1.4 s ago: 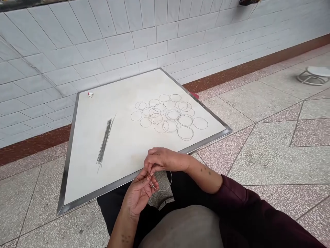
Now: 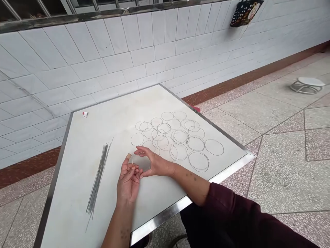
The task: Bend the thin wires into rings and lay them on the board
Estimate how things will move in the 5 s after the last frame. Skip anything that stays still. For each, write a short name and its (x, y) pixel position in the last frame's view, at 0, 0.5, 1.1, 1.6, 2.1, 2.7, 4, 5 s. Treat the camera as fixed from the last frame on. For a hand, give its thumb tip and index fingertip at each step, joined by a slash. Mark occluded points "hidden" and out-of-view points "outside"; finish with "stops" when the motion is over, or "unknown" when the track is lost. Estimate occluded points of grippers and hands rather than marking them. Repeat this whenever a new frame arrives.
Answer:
thin wire ring: (140, 163) (141, 163) (139, 158) (139, 157) (138, 156) (140, 156) (137, 153) (137, 154)
left hand: (136, 166)/(129, 155) (137, 165)/(130, 155) (133, 157)/(132, 145) (133, 154)/(133, 145) (132, 151)/(128, 144) (142, 164)/(130, 146) (135, 158)/(128, 147) (128, 151)/(126, 142)
right hand: (140, 182)/(136, 147) (141, 180)/(137, 147) (145, 163)/(143, 150) (146, 161)/(143, 154) (145, 160)/(143, 154) (144, 160)/(144, 153) (144, 158)/(142, 151) (141, 147)/(142, 147)

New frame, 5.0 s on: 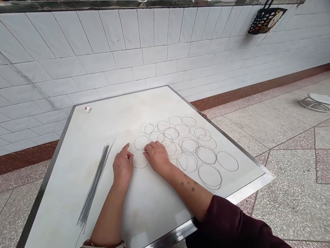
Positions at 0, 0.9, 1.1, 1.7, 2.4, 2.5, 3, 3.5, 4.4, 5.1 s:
thin wire ring: (140, 159) (142, 159) (143, 160) (144, 164) (141, 165) (141, 164) (141, 167) (139, 164) (142, 162) (143, 165)
left hand: (130, 155)/(129, 144) (133, 154)/(133, 144) (135, 154)/(134, 144) (138, 154)/(131, 142) (138, 153)/(132, 143) (137, 152)/(133, 143) (137, 156)/(134, 145) (135, 152)/(132, 143) (137, 152)/(133, 142) (136, 153)/(137, 147)
right hand: (145, 152)/(146, 151) (146, 150)/(140, 151) (147, 150)/(141, 151) (141, 154)/(138, 157) (142, 154)/(140, 158) (143, 154)/(140, 157) (143, 156)/(139, 159) (144, 154)/(140, 155) (146, 150)/(141, 151) (142, 153)/(138, 155)

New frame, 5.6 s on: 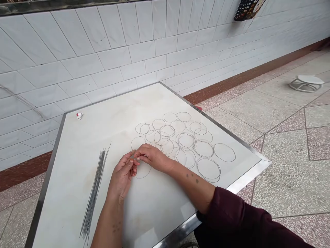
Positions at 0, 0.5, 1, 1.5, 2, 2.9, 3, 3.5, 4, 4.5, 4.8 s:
left hand: (135, 158)/(135, 152) (136, 158)/(135, 151) (136, 158)/(136, 152) (137, 158)/(135, 151) (137, 158)/(136, 152) (139, 161)/(136, 152) (138, 160)/(135, 152) (138, 161)/(135, 153) stops

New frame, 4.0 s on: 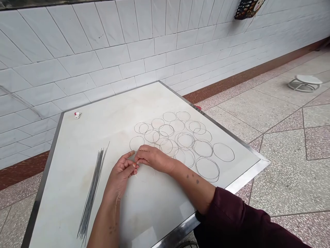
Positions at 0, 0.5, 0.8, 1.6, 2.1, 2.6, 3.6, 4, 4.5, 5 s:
thin wire ring: (145, 169) (145, 170) (144, 170) (143, 168) (139, 161) (135, 155) (131, 152) (131, 153) (127, 152) (129, 154)
left hand: (137, 162)/(135, 153) (137, 163)/(134, 151) (137, 164)/(135, 152) (136, 164)/(134, 152) (133, 161)/(129, 151) (129, 159)/(121, 150) (125, 159)/(117, 151) (125, 160)/(117, 153) (119, 160)/(112, 154) (121, 160)/(113, 154)

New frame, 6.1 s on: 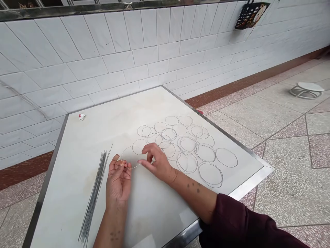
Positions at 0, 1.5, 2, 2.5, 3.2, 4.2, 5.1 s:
thin wire ring: (131, 157) (146, 167) (146, 164) (146, 164) (144, 162) (146, 164) (148, 176)
left hand: (124, 162)/(117, 156) (137, 163)/(136, 154) (139, 159)/(140, 152) (140, 162)/(136, 152) (139, 169)/(132, 154) (138, 171)/(136, 155) (143, 169)/(145, 177)
right hand: (139, 161)/(142, 156) (145, 158)/(143, 160) (147, 154)/(146, 156) (147, 154)/(147, 155) (147, 154)/(146, 156) (146, 155)/(145, 158) (145, 167)/(146, 170)

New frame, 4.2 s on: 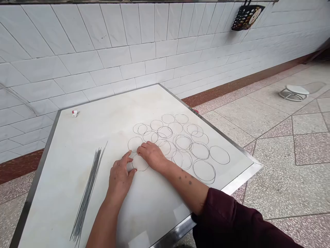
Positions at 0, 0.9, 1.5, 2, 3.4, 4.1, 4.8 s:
thin wire ring: (141, 162) (142, 174) (144, 169) (145, 170) (134, 158) stops
left hand: (133, 168)/(131, 152) (138, 167)/(140, 175) (138, 170)/(138, 175) (138, 173)/(140, 172) (125, 166)/(121, 165) stops
right hand: (141, 153)/(140, 156) (140, 164)/(141, 168) (143, 159)/(143, 163) (146, 154)/(145, 160) (143, 164)/(143, 164) (145, 159)/(145, 160) (144, 161)/(146, 162)

